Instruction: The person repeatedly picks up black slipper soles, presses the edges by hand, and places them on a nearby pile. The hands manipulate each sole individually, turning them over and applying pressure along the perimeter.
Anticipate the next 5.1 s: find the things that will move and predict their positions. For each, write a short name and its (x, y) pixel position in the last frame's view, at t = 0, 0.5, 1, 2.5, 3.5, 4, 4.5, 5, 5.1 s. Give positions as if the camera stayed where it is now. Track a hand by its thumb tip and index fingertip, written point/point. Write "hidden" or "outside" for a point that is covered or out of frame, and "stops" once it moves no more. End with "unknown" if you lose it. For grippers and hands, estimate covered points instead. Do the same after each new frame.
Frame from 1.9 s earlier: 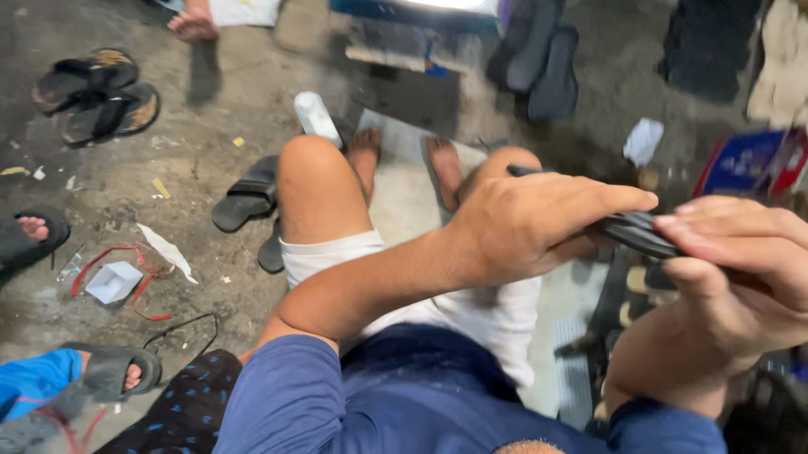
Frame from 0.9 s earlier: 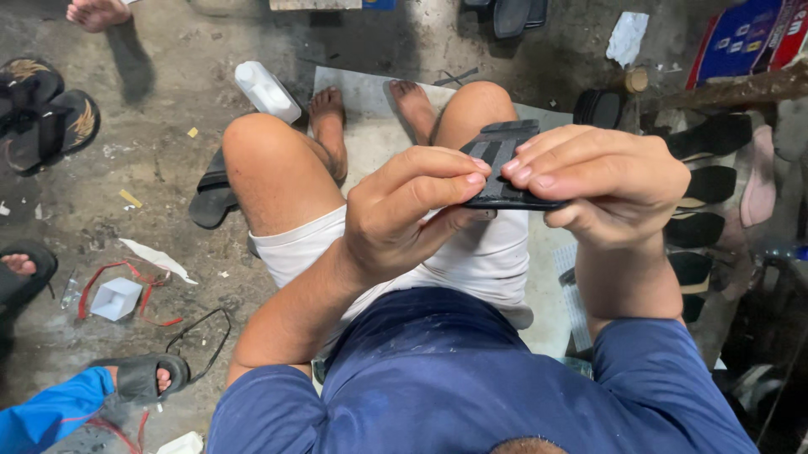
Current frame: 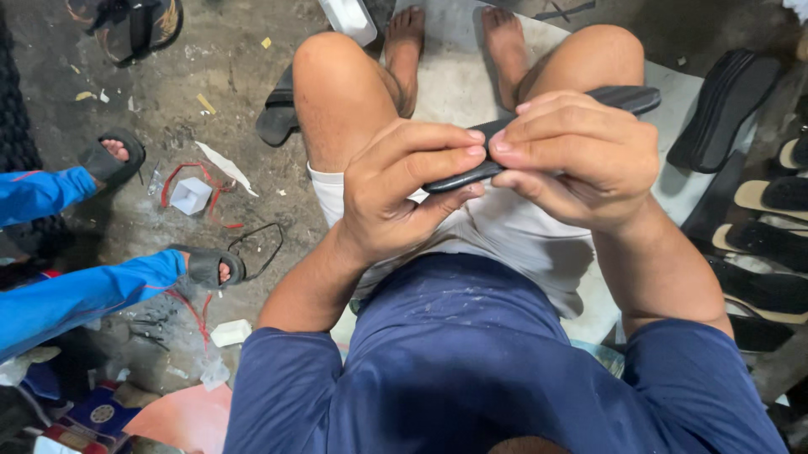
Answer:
black slipper sole assembly: (524, 132) (535, 135) (530, 141) (471, 127) (484, 128) (496, 123) (505, 133) (488, 138) (488, 137)
left hand: (485, 193)/(475, 156) (488, 194)/(482, 174) (496, 197)/(487, 173) (398, 161)/(398, 145) (446, 158)/(442, 135) (462, 150)/(467, 117) (489, 153)/(496, 114) (501, 153)/(512, 115) (507, 154)/(516, 121)
right hand: (488, 173)/(502, 146) (491, 188)/(504, 167) (497, 184)/(508, 164) (514, 140)/(529, 133) (540, 152)/(556, 122) (534, 148)/(553, 121) (527, 152)/(552, 126) (523, 159)/(541, 132) (526, 154)/(541, 136)

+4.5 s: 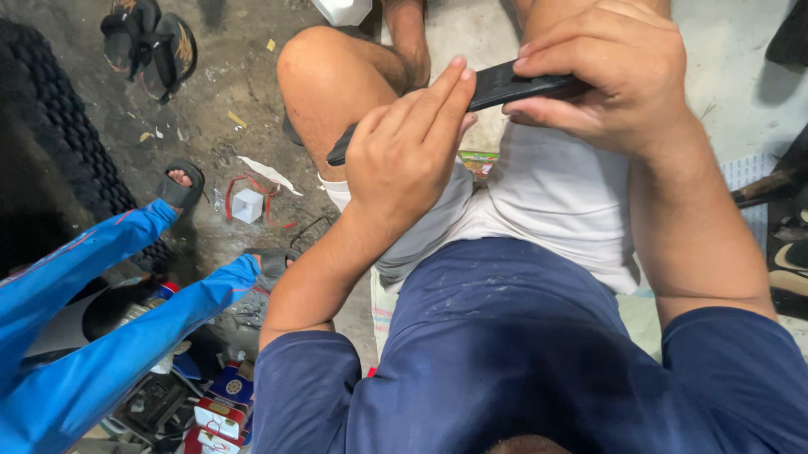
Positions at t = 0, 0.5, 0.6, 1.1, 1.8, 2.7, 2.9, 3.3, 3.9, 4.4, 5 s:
black slipper sole assembly: (480, 93) (459, 105) (457, 104) (450, 102) (468, 91) (547, 97) (553, 100) (555, 98) (413, 130) (422, 136) (432, 154)
left hand: (467, 120)/(462, 75) (479, 118)/(479, 73) (484, 119)/(484, 79) (502, 117)/(497, 93) (426, 141)/(420, 96) (500, 131)/(499, 92) (504, 132)/(507, 100) (509, 143)/(507, 82) (410, 144)/(413, 122) (400, 153)/(403, 131) (363, 158)/(414, 151)
right hand: (512, 108)/(534, 73) (505, 120)/(518, 84) (508, 113)/(520, 89) (519, 119)/(531, 83) (536, 108)/(552, 69) (642, 113)/(676, 77) (646, 116)/(683, 80) (633, 116)/(677, 78) (486, 134)/(492, 83) (521, 149)/(527, 120) (484, 181)/(507, 142)

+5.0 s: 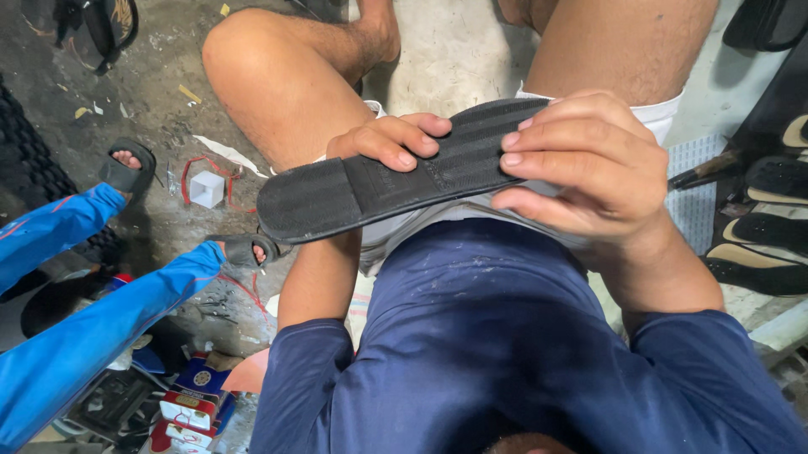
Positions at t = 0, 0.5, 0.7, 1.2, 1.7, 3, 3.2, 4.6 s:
black slipper sole assembly: (429, 170) (331, 99) (370, 141) (406, 35) outside hidden hidden outside
left hand: (354, 177)/(408, 165) (387, 154)/(368, 105) (364, 178)/(358, 133) (437, 10)/outside outside outside outside outside
right hand: (485, 197)/(512, 159) (492, 180)/(533, 46) (513, 110)/(526, 53) (655, 86)/(599, 83) (734, 23)/(726, 7) (671, 105)/(679, 105) (743, 182)/(752, 214) (757, 202)/(769, 158)

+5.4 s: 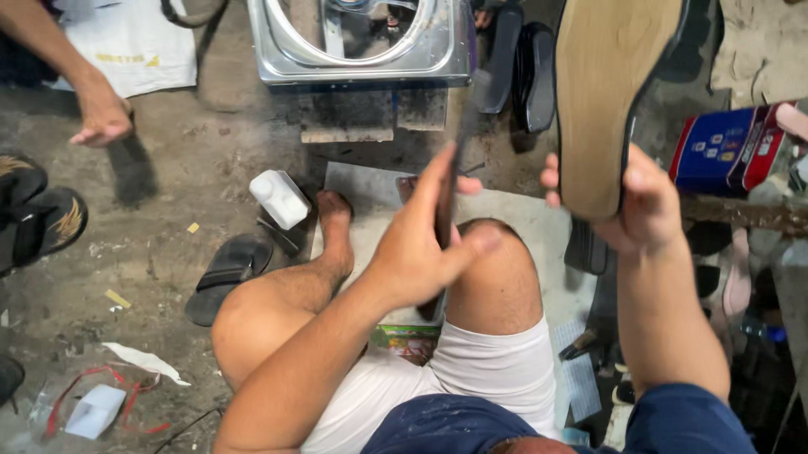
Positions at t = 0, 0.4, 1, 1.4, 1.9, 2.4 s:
tan and gray black-edged insole: (609, 91) (543, 18) (455, 27) (445, 63) (320, 25) (566, 205)
black ribbed rubber outsole: (448, 202) (516, 262) (518, 303) (518, 303) (518, 303) (639, 380)
left hand: (500, 244)/(457, 145) (535, 318)/(576, 259) (433, 140)/(433, 63) (387, 112)/(380, 52) (338, 95)/(290, 40) (487, 219)/(500, 177)
right hand: (630, 174)/(578, 147) (541, 46)/(563, 5) (470, 55)/outside (494, 109)/(507, 21) (543, 283)/(545, 233) (641, 394)/(660, 384)

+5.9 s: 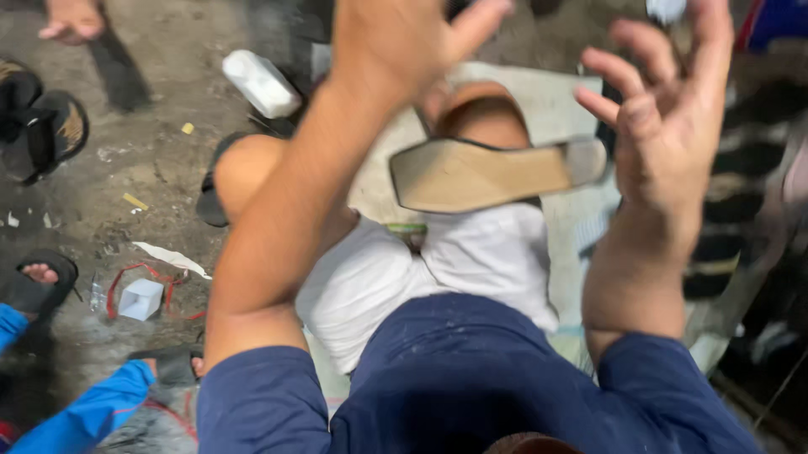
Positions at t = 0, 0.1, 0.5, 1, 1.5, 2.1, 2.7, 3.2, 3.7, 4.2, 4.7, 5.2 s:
tan and gray black-edged insole: (495, 173) (495, 173) (510, 156) (510, 173) (509, 201) (502, 196) (509, 195) (545, 110) (494, 158) (497, 161) (574, 138) (590, 166)
black ribbed rubber outsole: hidden (627, 59) (760, 218) (713, 282) (542, 220) (534, 229) (532, 241) (550, 160) (515, 182) (504, 195) (582, 174) (597, 206)
right hand: (657, 103)/(689, 31) (715, 130)/(747, 66) outside (776, 273)/(767, 219) (572, 207)/(601, 168) (556, 192)/(584, 156) (545, 199)/(579, 141) (645, 147)/(654, 112) (563, 141)/(567, 135) (540, 160)/(548, 150) (642, 149)/(652, 124) (602, 190)/(628, 161)

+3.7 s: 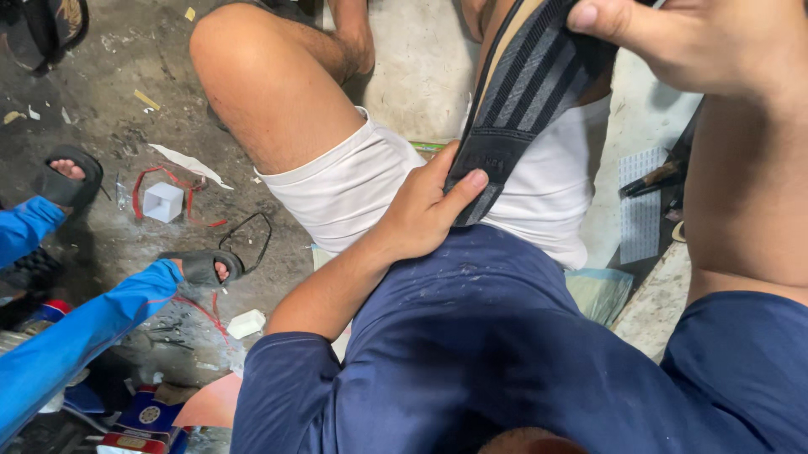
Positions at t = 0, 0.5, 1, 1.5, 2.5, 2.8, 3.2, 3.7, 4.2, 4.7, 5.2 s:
tan and gray black-edged insole: (505, 57) (507, 59) outside (637, 24) (544, 121) (556, 137) (617, 121) (429, 38) (453, 57) (452, 68) (453, 64)
black ribbed rubber outsole: (530, 88) (516, 105) (624, 31) (636, 74) (554, 145) (568, 161) (626, 136) (431, 28) (457, 46) (456, 57) (456, 53)
left hand: (483, 177)/(485, 152) (485, 138)/(486, 92) (511, 95)/outside (552, 112)/(579, 2) (469, 146)/(507, 85) (494, 167)/(543, 100) (601, 151)/(604, 94) outside (472, 85)/(503, 30) (511, 89)/(509, 32) (533, 84)/(530, 25)
right hand: (600, 24)/(606, 16) (565, 54)/(578, 38) outside (651, 69)/(706, 9) (636, 165)/(643, 97) (655, 169)/(655, 106) (624, 154)/(648, 66) (516, 67)/(532, 26) (523, 87)/(534, 47) (545, 80)/(551, 52) (564, 75)/(561, 47)

